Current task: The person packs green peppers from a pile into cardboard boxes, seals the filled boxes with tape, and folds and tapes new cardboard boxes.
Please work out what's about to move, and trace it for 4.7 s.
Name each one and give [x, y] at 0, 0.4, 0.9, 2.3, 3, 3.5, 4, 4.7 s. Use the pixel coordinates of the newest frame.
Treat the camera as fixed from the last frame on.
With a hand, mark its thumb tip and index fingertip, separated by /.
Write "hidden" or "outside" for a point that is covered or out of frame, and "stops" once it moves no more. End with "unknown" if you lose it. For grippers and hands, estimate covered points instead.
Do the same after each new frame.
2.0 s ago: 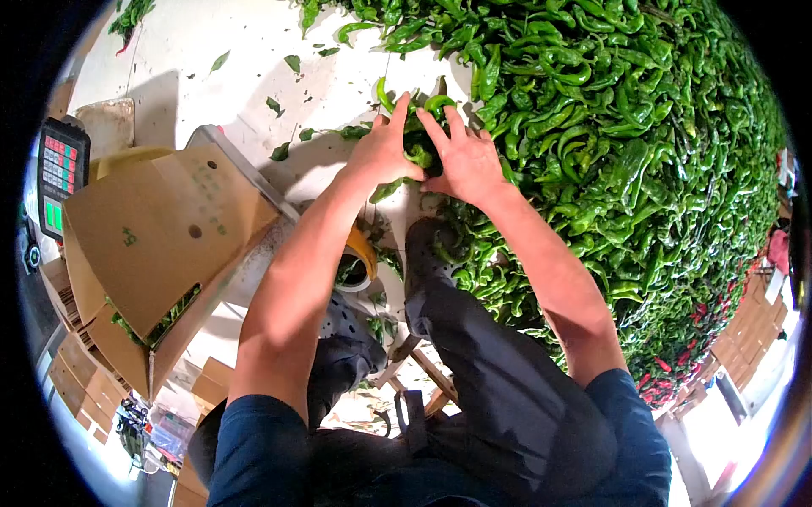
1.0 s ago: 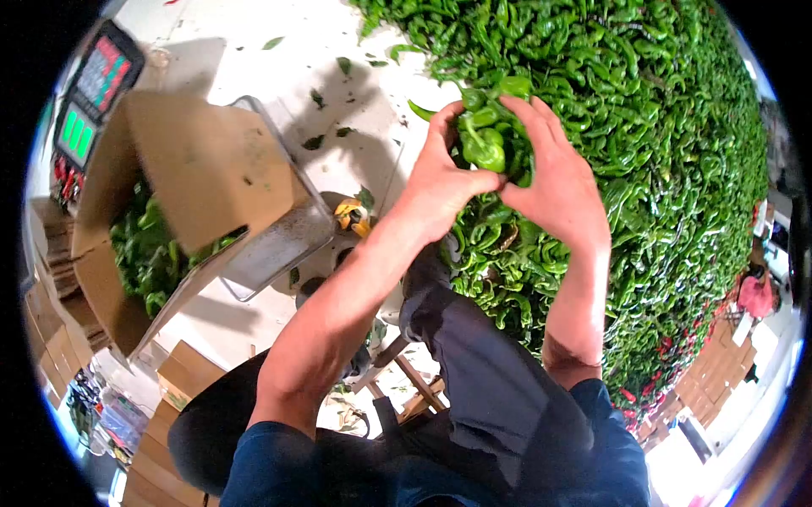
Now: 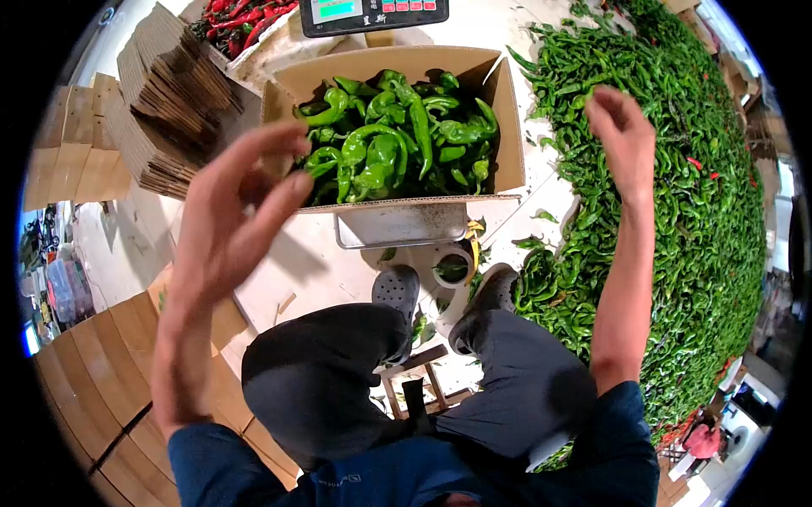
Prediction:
long green pepper: [419, 327] [419, 327] [419, 327] [419, 327] [419, 327] [418, 332] [419, 330] [508, 306]
small green pepper: [450, 267] [450, 267] [450, 267] [450, 267] [459, 255] [478, 268] [544, 270] hidden
left hand: [301, 189]/[299, 133] [404, 402]/[435, 346] [429, 388]/[464, 343] [463, 412]/[461, 359] [399, 321]/[401, 289] [423, 320]/[427, 316] [421, 320]/[423, 317] [476, 302]/[477, 280]
right hand: [589, 103]/[595, 88] [520, 240]/[521, 230] [537, 255]/[535, 239] [550, 175]/[560, 125] [454, 258]/[464, 244] [473, 281]/[486, 276] [530, 269]/[537, 261] [575, 327]/[565, 300]

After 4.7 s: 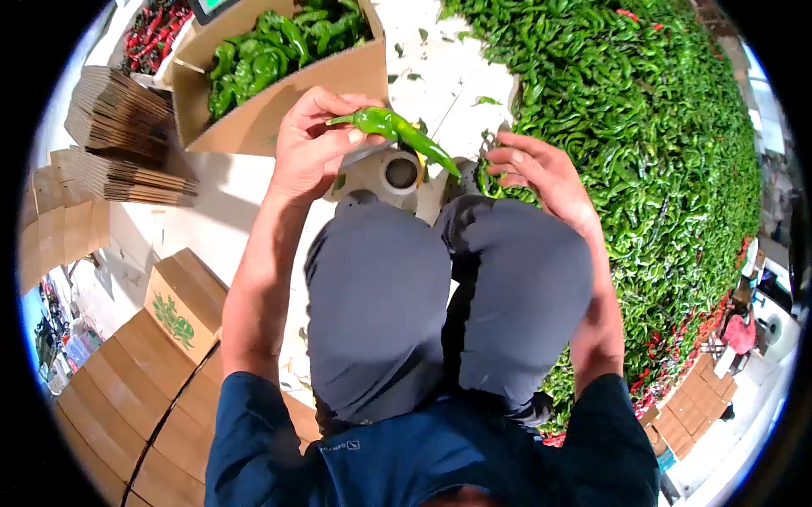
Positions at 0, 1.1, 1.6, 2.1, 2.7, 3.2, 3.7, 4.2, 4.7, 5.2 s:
cardboard box with green print: [282, 74] [282, 74] [282, 74] [282, 74] [268, 56] [257, 69] [256, 81] [264, 88] stops
long green pepper: [400, 132] [359, 418] [241, 284] hidden hidden hidden hidden hidden hidden hidden
left hand: [355, 134]/[348, 112] [286, 422]/[190, 333] [229, 289]/[201, 265] [288, 270]/[274, 258] [182, 98]/[185, 106] [170, 118]/[174, 123] [173, 134]/[177, 136] [186, 142]/[189, 142] [213, 97]/[203, 83] [344, 68]/[342, 54]
right hand: [512, 152]/[499, 138] [448, 411]/[459, 384] [488, 311]/[487, 292] [454, 216]/[466, 183] [377, 1]/outside [378, 14]/outside [370, 29]/outside [373, 37]/outside [346, 29]/[351, 16] [343, 24]/[345, 16]

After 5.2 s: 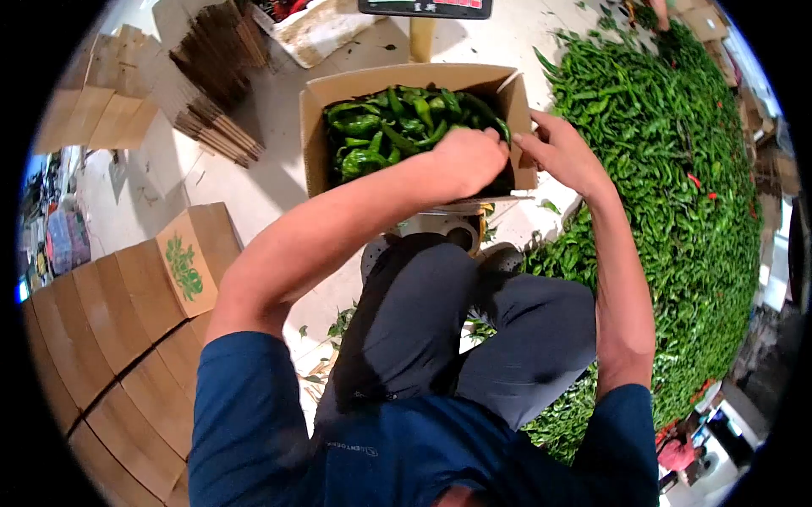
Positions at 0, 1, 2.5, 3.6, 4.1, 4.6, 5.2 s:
cardboard box with green print: [416, 137] [414, 146] [414, 158] [409, 142] stops
left hand: [491, 168]/[491, 150] [442, 182]/[436, 103] [437, 190]/[430, 126] [388, 164]/[396, 101] [390, 169]/[394, 96] [384, 157]/[391, 93] [394, 156]/[402, 111]
right hand: [517, 139]/[514, 121] [463, 156]/[456, 107] [477, 161]/[457, 131] [437, 141]/[453, 122] [427, 138]/[434, 117] [373, 167]/[387, 138] [424, 113]/[442, 81]

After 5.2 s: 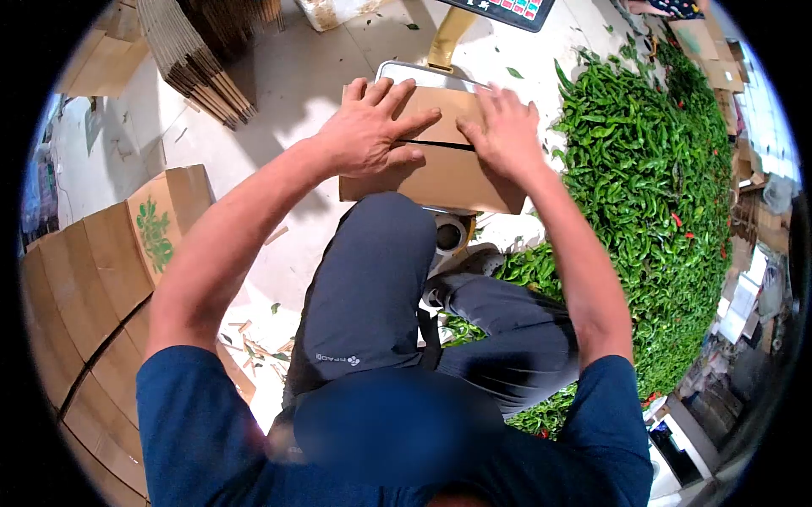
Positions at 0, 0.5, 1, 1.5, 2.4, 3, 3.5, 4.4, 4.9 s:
cardboard box with green print: [438, 147] [433, 146] [428, 158] [426, 146] [420, 139] [407, 156] [409, 153] [447, 138] [444, 136]
left hand: [422, 158]/[438, 111] [433, 97]/[406, 76] [443, 117]/[400, 99] [472, 129]/[432, 98] [447, 105]/[442, 101] [433, 120]/[403, 93] [422, 134]/[404, 106] [460, 114]/[433, 78] [492, 133]/[464, 95]
right hand: [460, 118]/[483, 87] [469, 116]/[488, 90] [499, 144]/[513, 113] [498, 126]/[510, 98] [458, 111]/[467, 93] [440, 102]/[458, 91] [447, 117]/[461, 95] [500, 134]/[524, 112] [520, 132]/[540, 122]

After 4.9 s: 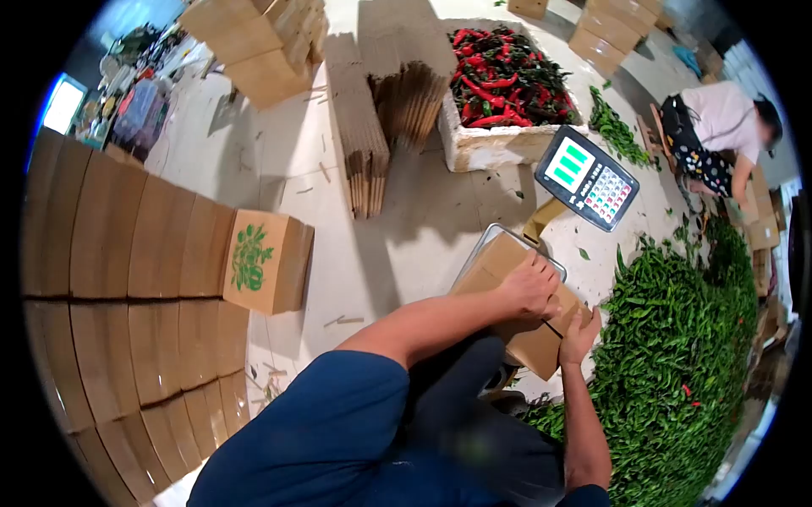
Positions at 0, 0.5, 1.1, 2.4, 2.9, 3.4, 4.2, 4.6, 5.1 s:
left hand: [558, 310]/[547, 276] [558, 305]/[546, 280] [560, 289]/[553, 281] [558, 299]/[549, 276] stops
right hand: [576, 311]/[591, 305] [583, 310]/[596, 306] [573, 323]/[579, 320] [579, 330]/[571, 323] [575, 331]/[572, 322] [576, 333]/[586, 324] [569, 314]/[587, 302] [569, 312]/[588, 300] [584, 331]/[575, 323]

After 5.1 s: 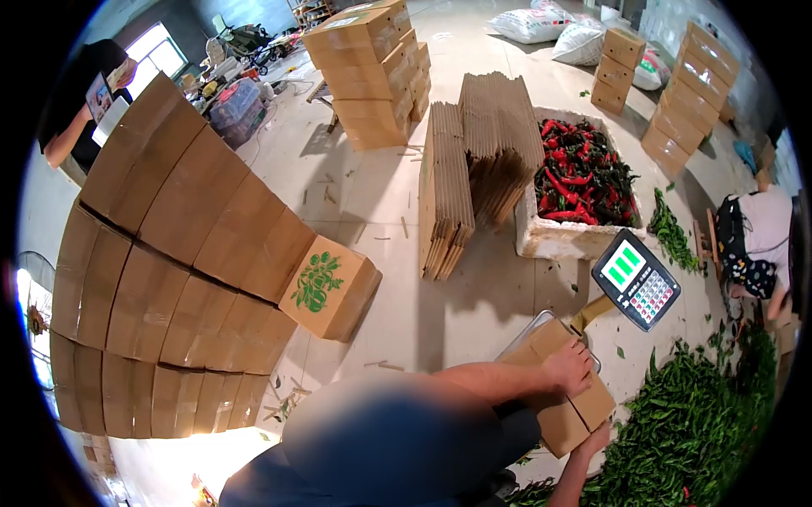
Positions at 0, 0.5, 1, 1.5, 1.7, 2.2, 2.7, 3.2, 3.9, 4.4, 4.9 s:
cardboard box with green print: [558, 387] [560, 387] [559, 387] [557, 388] [555, 383] [554, 381] [553, 386] [549, 386] [550, 386] [544, 374] [547, 381]
yellow tape dispenser: hidden hidden [518, 469] [628, 418] [580, 409] stops
left hand: [589, 383]/[585, 363] [590, 382]/[585, 364] [590, 382]/[585, 365] [590, 380]/[584, 365] [587, 379]/[582, 367] [589, 377]/[585, 367] [587, 371]/[579, 385] [584, 376]/[577, 382] [581, 377]/[575, 368] [563, 344]/[560, 337] [505, 297]/[502, 304]
right hand: [604, 422]/[598, 414] [515, 446]/[529, 446] [523, 463]/[524, 465] [609, 435]/[638, 417] [575, 417]/[594, 405] [575, 414]/[594, 401] [571, 417]/[593, 404] [575, 418]/[597, 403] [580, 417]/[600, 397] [577, 413]/[601, 392] [578, 423]/[599, 407]

